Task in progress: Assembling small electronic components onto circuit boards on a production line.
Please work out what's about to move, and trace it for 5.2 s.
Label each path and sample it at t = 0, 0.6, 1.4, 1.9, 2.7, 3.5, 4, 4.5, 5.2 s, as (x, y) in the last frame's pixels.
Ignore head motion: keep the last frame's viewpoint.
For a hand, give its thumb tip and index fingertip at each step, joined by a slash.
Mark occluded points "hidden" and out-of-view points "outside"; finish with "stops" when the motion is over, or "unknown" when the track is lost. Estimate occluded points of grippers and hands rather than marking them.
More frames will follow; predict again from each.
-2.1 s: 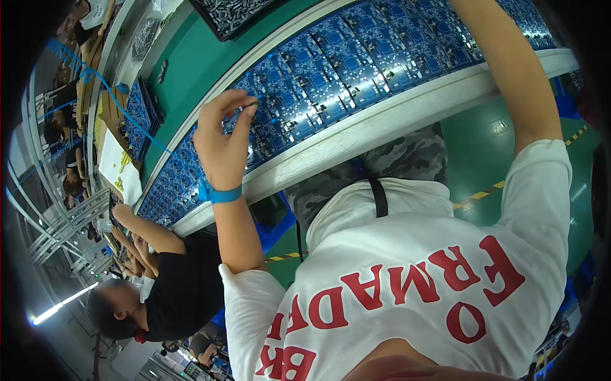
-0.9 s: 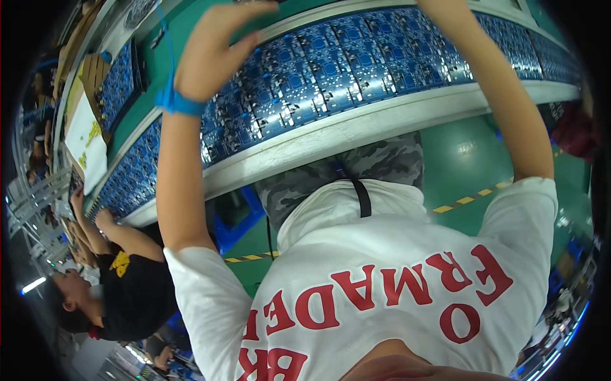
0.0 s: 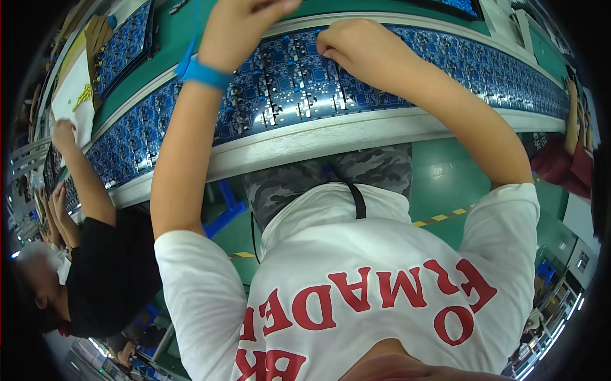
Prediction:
small black capacitor: hidden hidden hidden hidden hidden (281, 18) (292, 97) (302, 100) hidden
left hand: (290, 5)/(290, 6) (259, 74)/(262, 68) (292, 76)/(302, 72) (293, 76)/(302, 72) outside (283, 24)/(288, 22) (284, 99)/(291, 90) (291, 105)/(300, 97) (295, 106)/(305, 102)
right hand: (329, 52)/(327, 48) (355, 35)/(355, 37) outside outside (339, 63)/(334, 60) (329, 72)/(327, 70) (335, 82)/(330, 78) outside outside

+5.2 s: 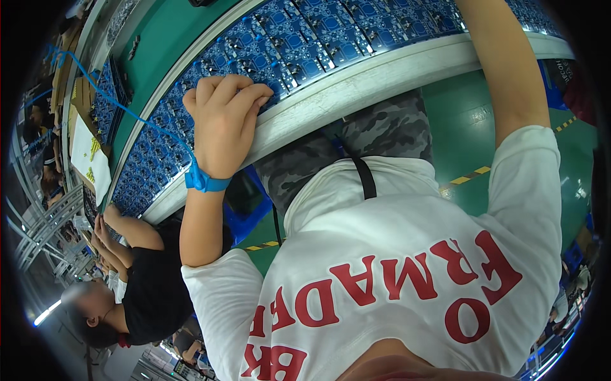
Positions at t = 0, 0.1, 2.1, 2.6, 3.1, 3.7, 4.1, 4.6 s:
small black capacitor: hidden hidden hidden hidden hidden hidden outside (240, 20)
left hand: (258, 100)/(266, 92) (257, 101)/(267, 93) (232, 130)/(231, 122) (235, 127)/(234, 120) (216, 118)/(221, 102) outside outside (230, 21)/(241, 14)

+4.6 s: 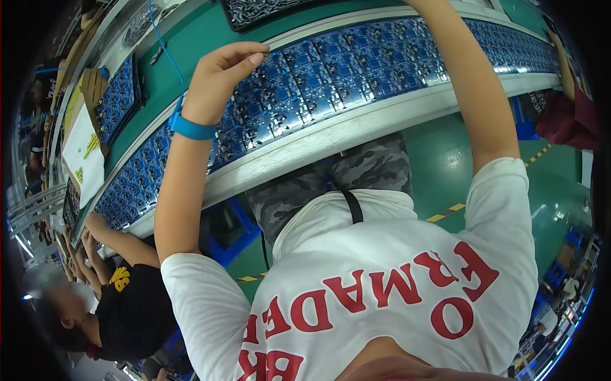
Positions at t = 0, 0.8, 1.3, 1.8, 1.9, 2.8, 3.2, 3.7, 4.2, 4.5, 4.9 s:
small black capacitor: hidden hidden hidden hidden hidden hidden (281, 60) (284, 77) hidden hidden hidden
left hand: (258, 54)/(266, 49) (282, 64)/(287, 62) (284, 63)/(288, 61) (237, 12)/(233, 6) (247, 5)/outside (264, 25)/(259, 13) (273, 63)/(280, 51) (277, 78)/(280, 71) (287, 88)/(296, 85) (284, 88)/(296, 85) (289, 87)/(301, 86)
right hand: outside outside outside (337, 28)/(331, 24) (323, 44)/(318, 39) (313, 53)/(309, 54) (336, 2)/(335, 2) outside outside outside outside

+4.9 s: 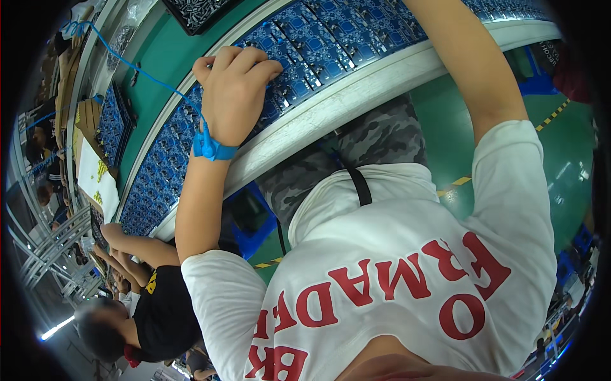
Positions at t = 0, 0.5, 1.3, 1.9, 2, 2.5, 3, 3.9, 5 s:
small black capacitor: hidden hidden (243, 46) (259, 76) (265, 80) hidden hidden hidden hidden
left hand: (265, 73)/(277, 69) (201, 12)/(199, 12) (234, 50)/(239, 39) (250, 81)/(255, 70) (255, 85)/(260, 72) (277, 102)/(287, 93) (280, 100)/(288, 91) (294, 104)/(295, 99) (218, 5)/outside
right hand: outside (290, 43)/(285, 40) (305, 58)/(300, 55) outside outside outside outside outside outside

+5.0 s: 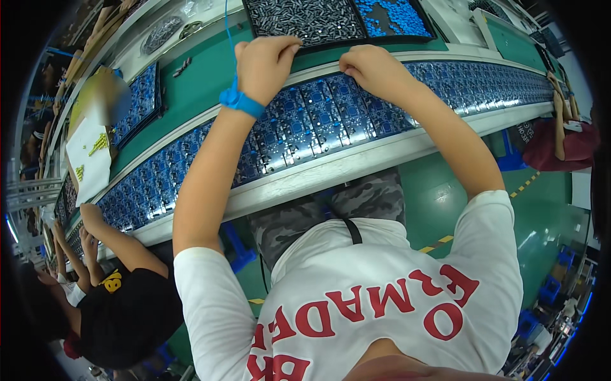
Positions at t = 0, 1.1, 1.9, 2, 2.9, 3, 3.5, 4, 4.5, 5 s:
small black capacitor: hidden hidden hidden hidden hidden hidden (328, 96) (335, 106) hidden hidden
left hand: (294, 46)/(298, 43) (330, 92)/(331, 91) (333, 92)/(335, 89) (328, 87)/(331, 83) (304, 58)/(304, 59) (311, 66)/(315, 66) (325, 93)/(331, 91) (330, 106)/(335, 100) (329, 111)/(339, 111) (327, 111)/(339, 110)
right hand: (350, 67)/(346, 66) (364, 26)/(362, 28) (377, 14)/(372, 16) (375, 24)/(369, 25) (353, 89)/(350, 86) (352, 89)/(349, 87) (358, 91)/(356, 90) (373, 39)/(364, 39) (360, 23)/(358, 21) (367, 9)/(365, 12)

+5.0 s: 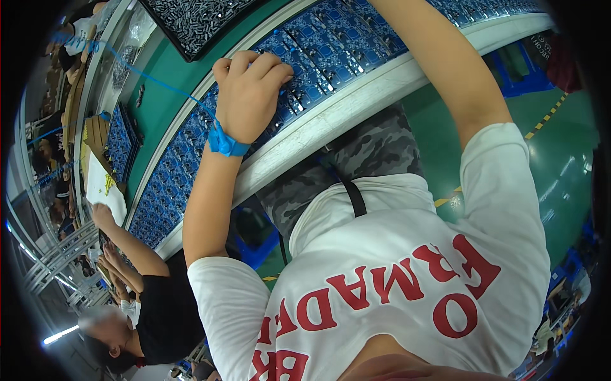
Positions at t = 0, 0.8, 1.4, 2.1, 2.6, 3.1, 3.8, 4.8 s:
small black capacitor: hidden hidden (265, 45) (279, 87) (308, 97) hidden hidden hidden
left hand: (277, 78)/(289, 72) (219, 15)/(215, 18) (252, 49)/(255, 40) (271, 90)/(275, 80) (293, 98)/(301, 91) (298, 105)/(305, 98) (209, 24)/(205, 18) (273, 56)/(275, 44)
right hand: outside (314, 62)/(307, 59) (319, 61)/(310, 59) (309, 63)/(305, 59) outside outside (315, 1)/outside (307, 4)/(304, 6)

